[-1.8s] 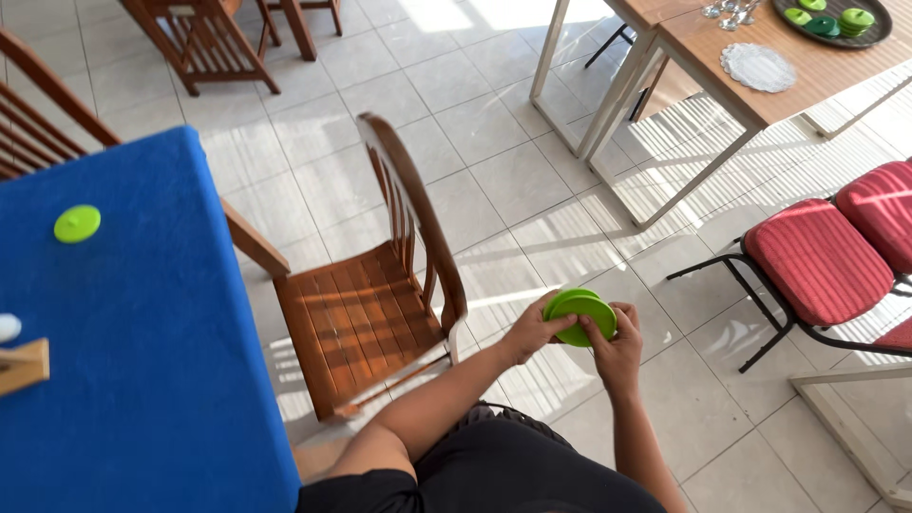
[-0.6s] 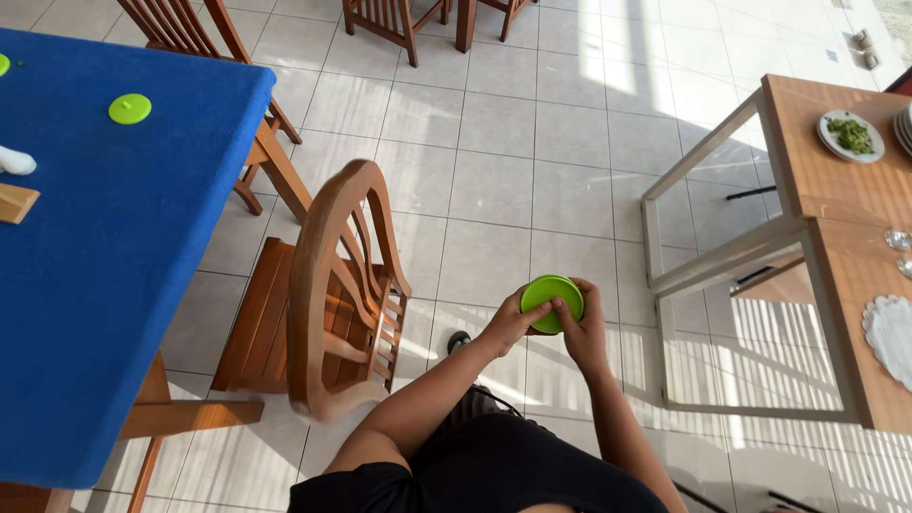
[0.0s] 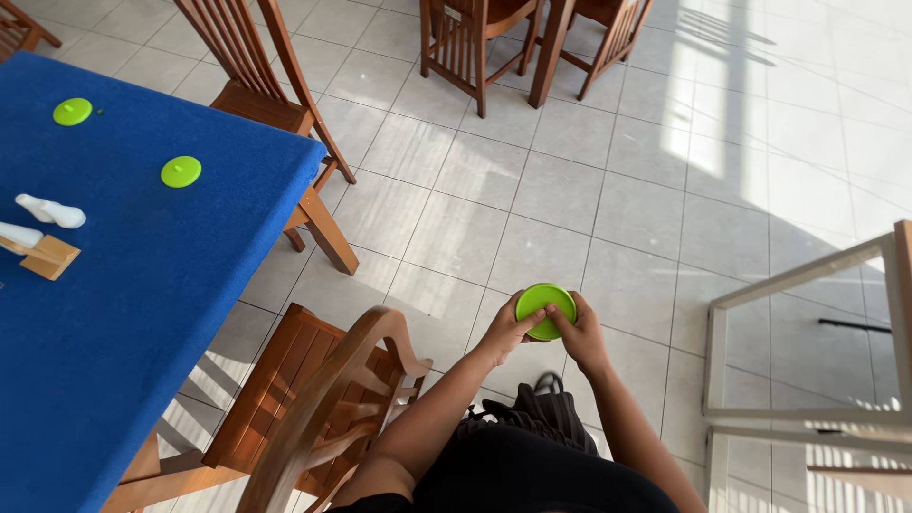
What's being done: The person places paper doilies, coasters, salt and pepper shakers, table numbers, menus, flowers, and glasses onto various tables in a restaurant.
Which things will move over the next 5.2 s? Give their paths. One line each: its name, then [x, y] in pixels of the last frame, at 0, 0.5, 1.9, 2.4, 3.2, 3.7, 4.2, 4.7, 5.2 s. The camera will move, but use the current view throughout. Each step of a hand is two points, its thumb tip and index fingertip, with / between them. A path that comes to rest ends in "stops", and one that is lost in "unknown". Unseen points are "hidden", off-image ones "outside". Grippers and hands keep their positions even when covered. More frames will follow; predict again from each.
stack of lime green lids: [546, 311] [455, 188] [130, 232] [179, 223] [165, 212] [106, 158] [98, 149] [86, 149] [100, 157]
lime green lid: [181, 171] [181, 171] [181, 171] [153, 199] [137, 171] [64, 131] [74, 147] [90, 162] [110, 170]
lime green lid: [73, 111] [73, 111] [73, 111] [73, 111] [73, 111] [73, 111] [73, 111] [73, 111] [27, 132]
left hand: [542, 309]/[543, 297] [454, 187]/[447, 182] [127, 232]/[118, 245] [181, 222]/[176, 237] [167, 217]/[162, 229] [88, 166]/[85, 177] [69, 160]/[75, 168] [78, 148]/[70, 169] [90, 156]/[83, 173]
right hand: [550, 305]/[550, 301] [510, 164]/[506, 156] [170, 166]/[165, 168] [163, 197]/[124, 190] [126, 160]/[117, 161] [71, 111]/[67, 108] [83, 116]/[74, 115] [68, 101]/[54, 103] [33, 133]/[1, 113]

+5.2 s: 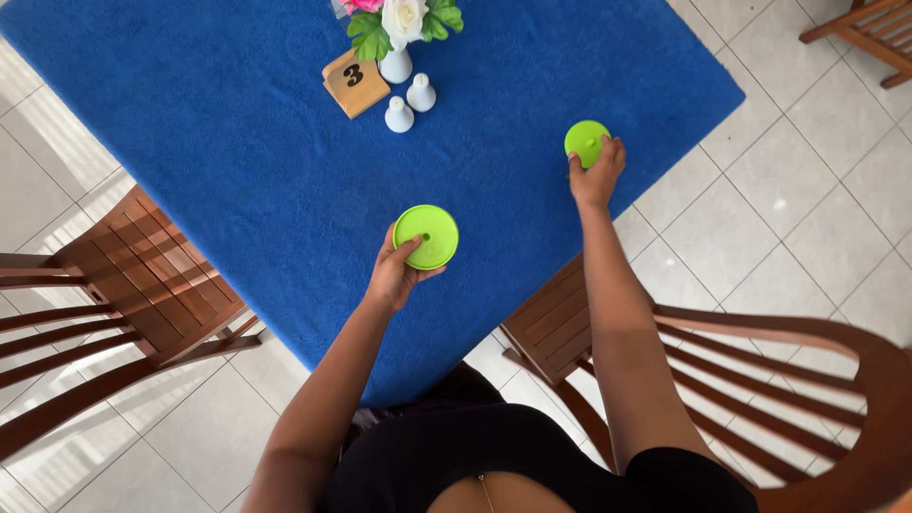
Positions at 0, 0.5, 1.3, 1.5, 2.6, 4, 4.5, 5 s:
stack of lime green lids: [425, 241] [413, 237] [352, 333] [327, 371] outside outside outside outside
lime green lid: [587, 143] [564, 161] [312, 403] [288, 437] hidden hidden hidden hidden
left hand: [418, 236]/[417, 215] [409, 235]/[399, 214] [312, 328]/[333, 300] [279, 373]/[310, 337] outside outside outside outside
right hand: [573, 152]/[606, 131] [553, 154]/[578, 135] [357, 349]/[361, 357] [329, 400]/[330, 404] outside outside outside outside

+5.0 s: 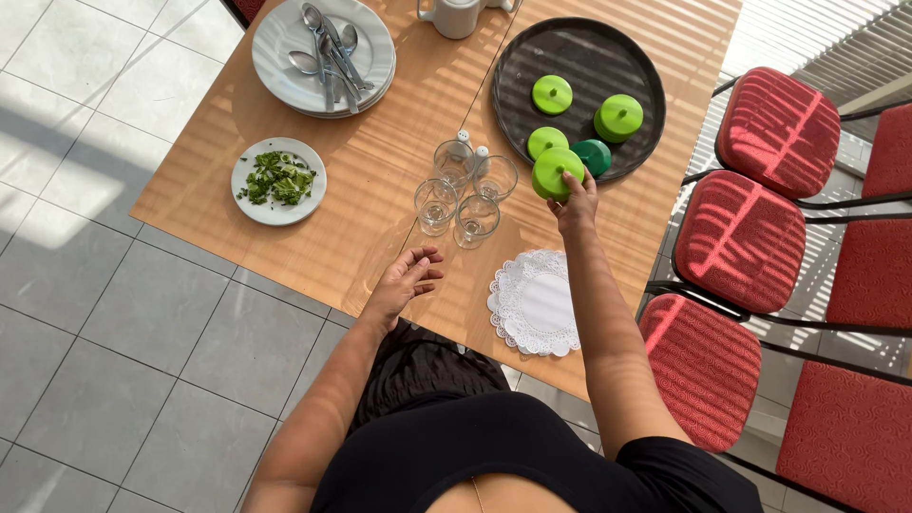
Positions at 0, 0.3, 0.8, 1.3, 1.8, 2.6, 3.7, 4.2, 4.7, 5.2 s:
stack of lime green lids: [559, 174] [545, 135] [560, 110] [550, 113] [556, 117] [549, 124] stops
lime green lid: [546, 141] [546, 141] [546, 141] [546, 141] [546, 141] [546, 141] [557, 110] [552, 117] stops
dark green lid: [593, 157] [593, 157] [593, 157] [593, 157] [593, 157] [593, 157] [593, 157] [561, 171] [587, 154] [567, 173]
left hand: [427, 259]/[436, 252] [419, 256]/[427, 249] [404, 264]/[411, 258] [409, 260]/[417, 254] [403, 262]/[410, 256] [408, 259]/[416, 254] [422, 266]/[431, 264] [418, 270]/[427, 268] stops
right hand: [569, 172]/[582, 163] [553, 130]/[567, 125] [566, 107]/[580, 104] [557, 111]/[569, 106] [567, 119]/[587, 100] [550, 151]/[551, 148] [561, 113]/[563, 105] [559, 179]/[564, 162] [587, 161]/[598, 160] [569, 176]/[580, 184]

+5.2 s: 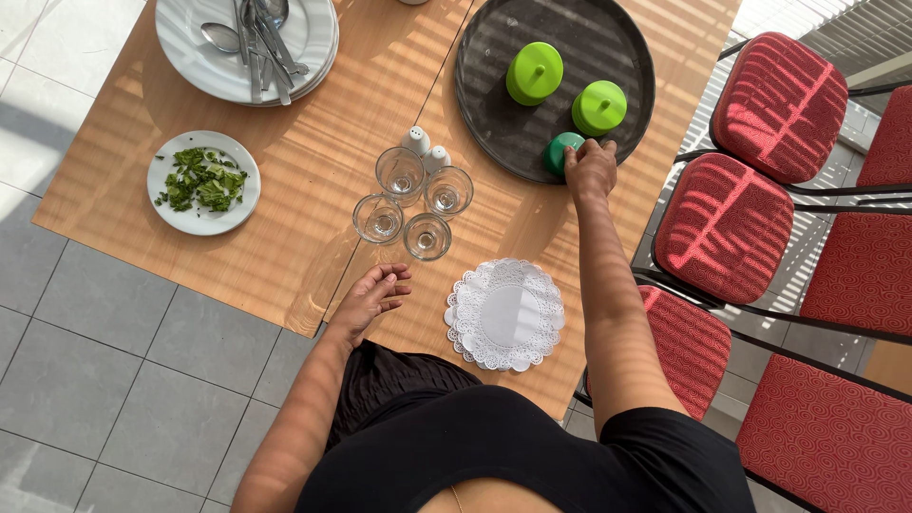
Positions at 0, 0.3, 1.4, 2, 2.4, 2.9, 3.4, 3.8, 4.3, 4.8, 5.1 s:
left hand: [393, 276]/[405, 270] [397, 275]/[408, 269] [326, 381]/[337, 367] outside outside outside outside outside outside outside outside
right hand: [568, 151]/[580, 159] [566, 142]/[576, 153] [330, 442]/[309, 421] outside outside outside outside outside outside outside outside

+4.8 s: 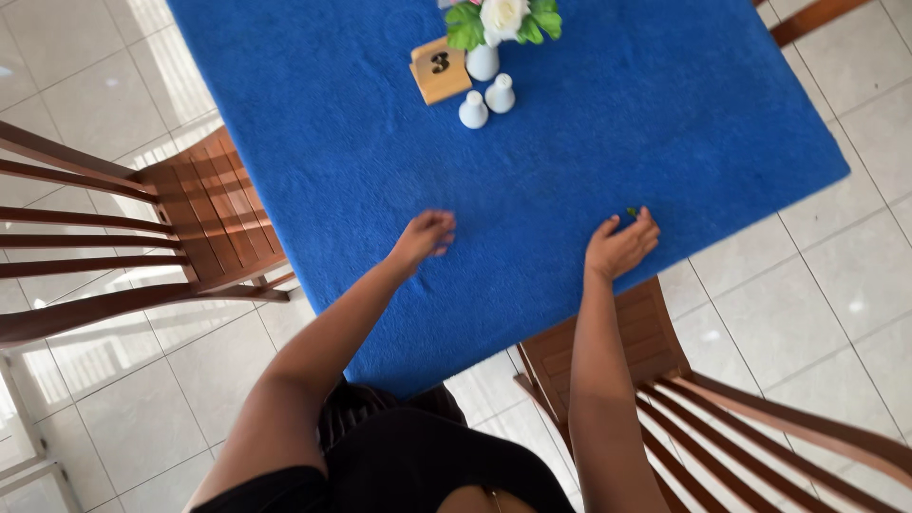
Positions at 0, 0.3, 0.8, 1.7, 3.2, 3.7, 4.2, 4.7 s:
white ceramic shaker: [473, 110] [470, 115] [432, 98] [281, 263] outside outside outside outside
white ceramic shaker: [500, 94] [500, 94] [500, 94] [370, 273] outside outside outside outside
left hand: [446, 223]/[450, 219] [486, 127]/[463, 99] [464, 109]/[460, 105] [327, 242]/[331, 237] outside outside outside outside
right hand: [617, 218]/[644, 211] [624, 225]/[654, 218] [508, 132]/[533, 107] [371, 266]/[386, 245] outside outside outside outside

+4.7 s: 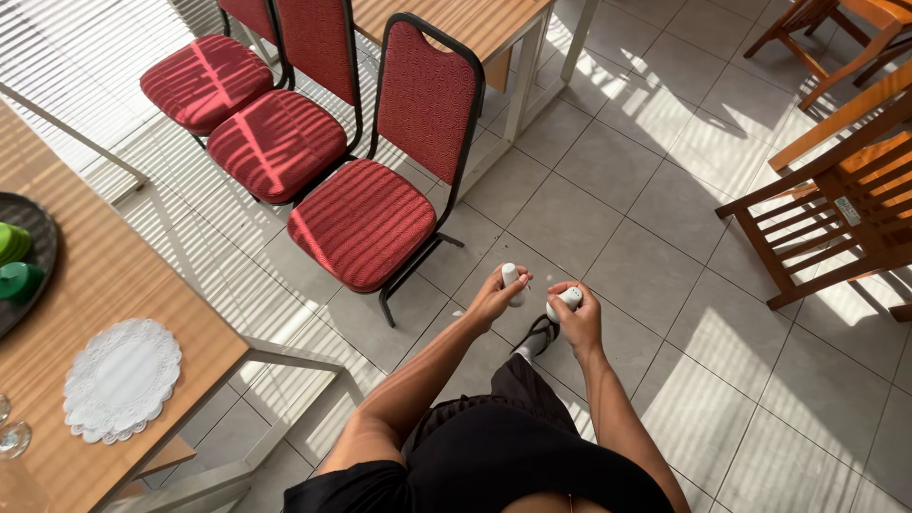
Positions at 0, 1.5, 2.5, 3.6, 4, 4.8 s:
white ceramic shaker: [512, 282] outside outside outside stops
white ceramic shaker: [564, 302] outside outside outside outside outside
left hand: [524, 281]/[524, 277] outside outside outside outside outside
right hand: [551, 297]/[553, 293] outside outside outside outside outside

